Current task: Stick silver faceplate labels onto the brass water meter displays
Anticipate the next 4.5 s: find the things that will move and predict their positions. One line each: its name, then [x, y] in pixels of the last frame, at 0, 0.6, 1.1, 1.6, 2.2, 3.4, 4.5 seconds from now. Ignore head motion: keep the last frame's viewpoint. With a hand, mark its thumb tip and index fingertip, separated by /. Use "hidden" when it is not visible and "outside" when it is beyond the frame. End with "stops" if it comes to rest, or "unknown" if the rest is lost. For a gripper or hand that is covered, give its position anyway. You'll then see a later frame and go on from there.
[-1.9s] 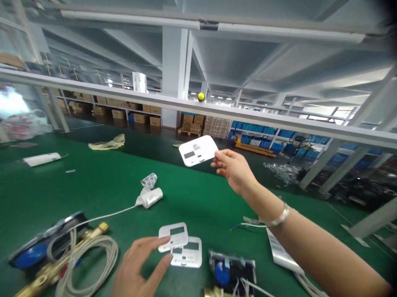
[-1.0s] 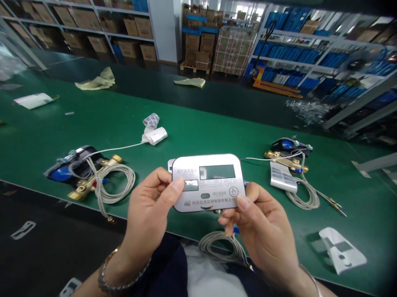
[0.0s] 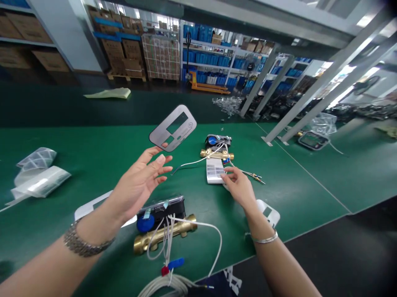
silver faceplate label: [173, 129] [128, 145] hidden hidden outside outside [114, 268]
small white printed sticker: hidden hidden hidden hidden outside [96, 288] [96, 288]
left hand: [166, 156]/[165, 146] [119, 177]/[125, 167] unknown
right hand: [223, 174]/[223, 172] [220, 175]/[219, 171] [221, 173]/[222, 174] [223, 178]/[224, 178] [96, 293]/outside [120, 279]/[130, 269] [123, 249]/[142, 251]

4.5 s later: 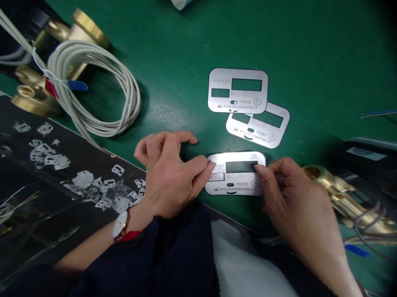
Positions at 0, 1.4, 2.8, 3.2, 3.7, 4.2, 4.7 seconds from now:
silver faceplate label: [235, 174] [234, 174] hidden hidden outside hidden outside
brass water meter with coiled cable: [363, 186] [363, 186] [363, 186] [390, 192] [374, 193] outside outside
small white printed sticker: [216, 177] [216, 177] hidden hidden hidden hidden outside
left hand: [208, 165]/[196, 173] [211, 168]/[198, 173] [238, 207]/[245, 163] outside [321, 202]/outside outside outside

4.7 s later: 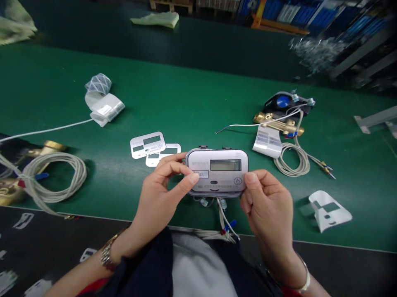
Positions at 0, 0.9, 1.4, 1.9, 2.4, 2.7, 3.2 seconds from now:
left hand: [197, 174]/[191, 176] [198, 168]/[191, 173] [198, 169]/[189, 174] [198, 169]/[189, 173] [198, 169]/[188, 175] [200, 172]/[186, 176] [203, 180]/[192, 152]
right hand: [247, 174]/[247, 186] [241, 176]/[245, 188] [239, 177]/[244, 188] [237, 178]/[245, 187] stops

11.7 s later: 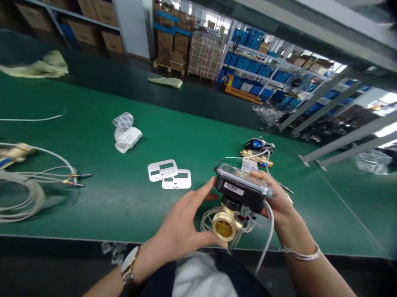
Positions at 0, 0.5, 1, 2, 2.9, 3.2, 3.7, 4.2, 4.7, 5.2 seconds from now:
brass water meter with coiled cable: [239, 198] [219, 193] [209, 183] [209, 183] [209, 183] [209, 183] [209, 183] [221, 189] [226, 196] [207, 200]
small white printed sticker: hidden hidden hidden hidden hidden hidden [149, 139] [259, 172] [268, 192] [227, 192]
left hand: [228, 255]/[213, 179] [142, 167]/[137, 159] [132, 138]/[124, 146] [120, 130]/[126, 143] [119, 134]/[120, 146] [119, 134]/[121, 147] [110, 130]/[106, 137] [230, 184]/[225, 167] [238, 194]/[235, 183] [209, 202]/[209, 181]
right hand: [248, 172]/[249, 179] [233, 178]/[234, 194] [234, 160]/[234, 156] [133, 137]/[137, 133] [125, 140]/[126, 140] [126, 140]/[126, 137] [152, 137]/[157, 139] [260, 171]/[261, 174] [270, 189]/[267, 191] [230, 187]/[232, 190]

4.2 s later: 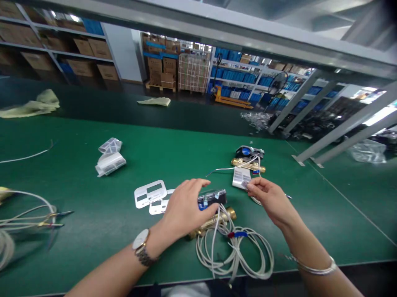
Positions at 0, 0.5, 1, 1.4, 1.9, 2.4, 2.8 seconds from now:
brass water meter with coiled cable: [211, 208] [217, 215] [195, 224] [198, 225] stops
small white printed sticker: [246, 186] [257, 208] [207, 217] [203, 216] stops
left hand: [215, 204]/[209, 185] [225, 215]/[222, 201] [192, 230]/[189, 206] [194, 230]/[190, 203] [195, 230]/[190, 204] stops
right hand: [245, 185]/[249, 187] [257, 205]/[256, 206] [210, 211]/[213, 215] stops

